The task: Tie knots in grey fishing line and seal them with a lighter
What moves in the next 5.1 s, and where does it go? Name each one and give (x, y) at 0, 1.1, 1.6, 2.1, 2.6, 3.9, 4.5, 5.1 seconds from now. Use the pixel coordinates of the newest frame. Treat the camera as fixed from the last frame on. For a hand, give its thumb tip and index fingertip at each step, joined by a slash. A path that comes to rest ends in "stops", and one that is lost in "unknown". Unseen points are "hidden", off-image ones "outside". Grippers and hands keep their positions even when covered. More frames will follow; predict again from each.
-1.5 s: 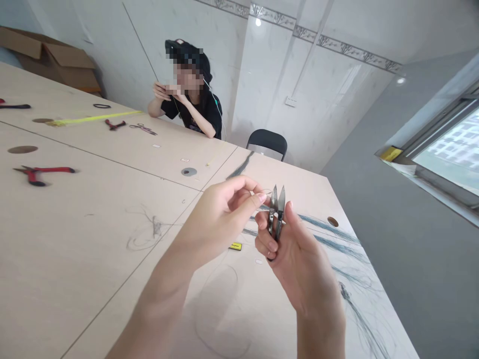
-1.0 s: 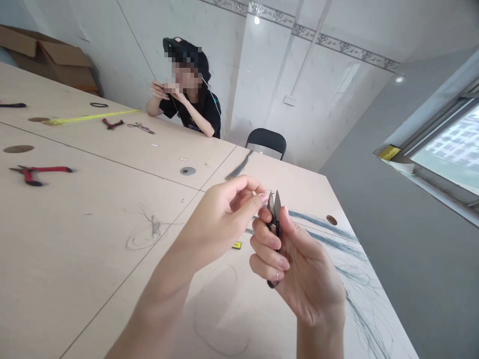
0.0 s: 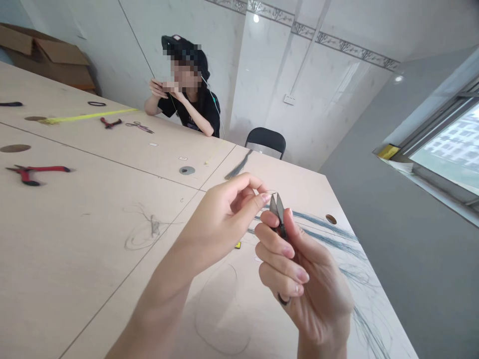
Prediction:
black thread snips: (279, 233) hidden hidden (304, 216) (310, 215) stops
grey fishing line strand: (271, 193) (275, 204) stops
left hand: (267, 190)/(266, 203) (273, 196)/(270, 213) (274, 200)/(267, 219) (278, 201)/(274, 216) stops
right hand: (286, 213)/(286, 229) (280, 200)/(273, 204) (279, 200)/(275, 213) (281, 201)/(279, 216) (283, 204)/(281, 215) stops

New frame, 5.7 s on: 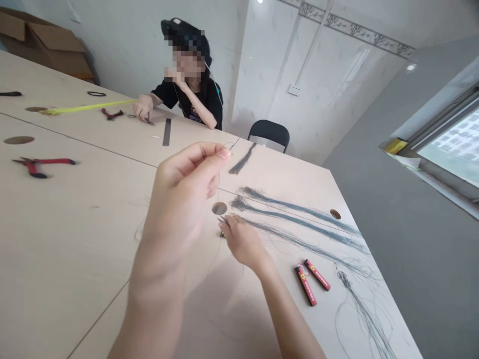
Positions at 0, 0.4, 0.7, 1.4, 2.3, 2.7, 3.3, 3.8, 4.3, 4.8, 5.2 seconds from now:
black thread snips: (223, 221) (222, 233) (221, 244) stops
yellow lighter: (255, 242) (255, 242) (222, 231) (287, 190) stops
grey fishing line strand: (231, 150) (231, 148) (236, 154) (261, 170) (278, 185) (278, 184) (279, 183) stops
left hand: (230, 153)/(231, 164) (232, 157)/(233, 164) (235, 158)/(235, 167) (259, 168)/(259, 181) (276, 182)/(275, 195) (277, 181)/(277, 194) (277, 182)/(275, 193) (277, 179)/(273, 189) stops
right hand: (221, 224)/(221, 229) (192, 247)/(191, 244) (214, 239)/(212, 231) (299, 170)/(273, 188) (292, 178)/(293, 210) (293, 178)/(291, 211) (293, 178)/(291, 208) (293, 173)/(294, 205) (288, 176)/(290, 203) (289, 178)/(289, 207) (287, 180)/(288, 207)

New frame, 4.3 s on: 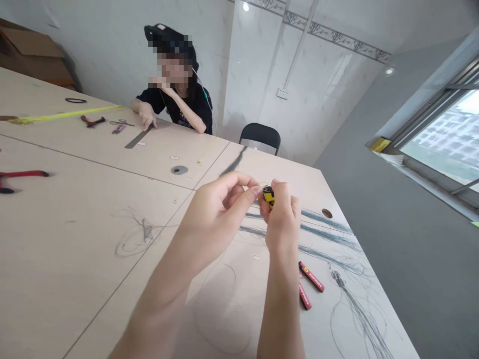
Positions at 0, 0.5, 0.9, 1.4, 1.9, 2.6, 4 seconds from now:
yellow lighter: (269, 198) (269, 198) (268, 198) (276, 199) (281, 192) (276, 195) (348, 249)
grey fishing line strand: (260, 187) (260, 187) (259, 185) (254, 183) (250, 182) (252, 185) (277, 228)
left hand: (258, 186)/(257, 195) (258, 186)/(258, 194) (257, 185)/(257, 193) (253, 182)/(253, 194) (243, 176)/(239, 179) (245, 186)/(243, 193) (228, 215)/(223, 215)
right hand: (272, 180)/(276, 208) (274, 182)/(274, 212) (271, 184)/(274, 212) (275, 167)/(257, 189) (260, 176)/(258, 190) (268, 176)/(268, 184) (354, 228)/(354, 239)

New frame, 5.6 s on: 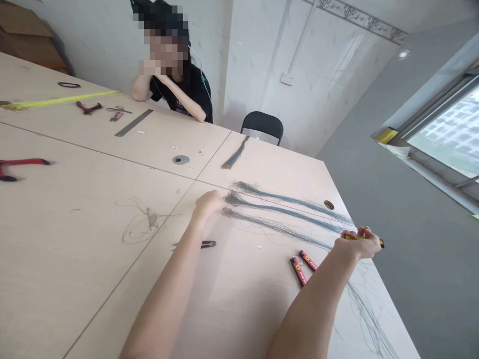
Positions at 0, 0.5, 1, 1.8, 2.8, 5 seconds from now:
yellow lighter: (362, 238) (361, 238) (360, 237) (358, 237) (356, 234) (341, 219)
grey fishing line strand: (281, 218) (280, 220) (280, 218) (279, 218) (274, 216) (243, 207)
left hand: (227, 206)/(222, 204) (222, 211)/(216, 211) (226, 207)/(220, 207) (226, 203)/(221, 201) (207, 198)/(201, 200) (148, 196)/(141, 199)
right hand: (375, 227)/(366, 226) (373, 227)/(366, 228) (373, 227)/(365, 227) (371, 226)/(364, 225) (358, 224)/(361, 226) (341, 210)/(346, 212)

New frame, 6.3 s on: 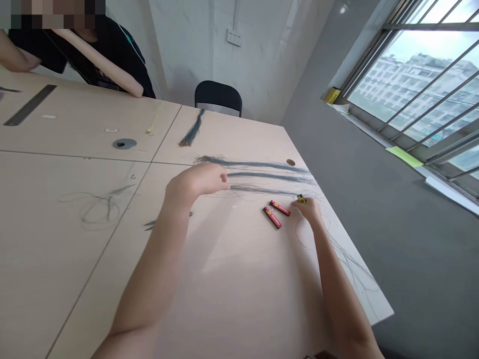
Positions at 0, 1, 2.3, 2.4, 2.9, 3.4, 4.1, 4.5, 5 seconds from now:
yellow lighter: (302, 199) (322, 188) (310, 196) (313, 193) (312, 167) (303, 160) (291, 162) stops
grey fishing line strand: hidden (311, 195) (298, 202) (298, 200) (280, 176) (264, 170) (257, 160) (255, 162) (255, 158)
left hand: (226, 187)/(224, 187) (216, 183)/(211, 186) (242, 192)/(236, 195) (243, 191)/(239, 194) (270, 192)/(265, 185) (260, 173)/(257, 180) (243, 162)/(241, 169) (244, 167)/(246, 172) (242, 160)/(242, 166)
right hand: (291, 201)/(296, 206) (310, 188)/(318, 196) (298, 198)/(307, 203) (298, 194)/(304, 198) (284, 166)/(292, 173) (275, 157)/(283, 166) (265, 160)/(265, 166) (257, 165)/(260, 166) (261, 164)/(262, 167)

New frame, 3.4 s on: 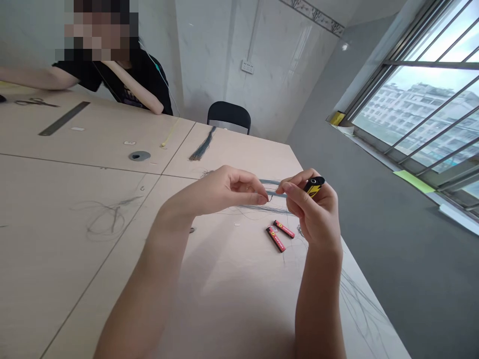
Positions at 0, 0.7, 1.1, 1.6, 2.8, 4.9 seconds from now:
yellow lighter: (312, 188) (300, 189) (299, 195) (299, 191) hidden (350, 319)
grey fishing line strand: (272, 194) (266, 185) (264, 188) (264, 184) (275, 180) (263, 274)
left hand: (268, 197)/(264, 204) (253, 187)/(250, 194) (253, 192)/(255, 198) (252, 185)/(251, 191) (189, 158)/(188, 164) (191, 230)/(185, 225)
right hand: (284, 184)/(291, 192) (274, 186)/(274, 191) (267, 191)/(269, 193) (270, 190)/(271, 193) unknown

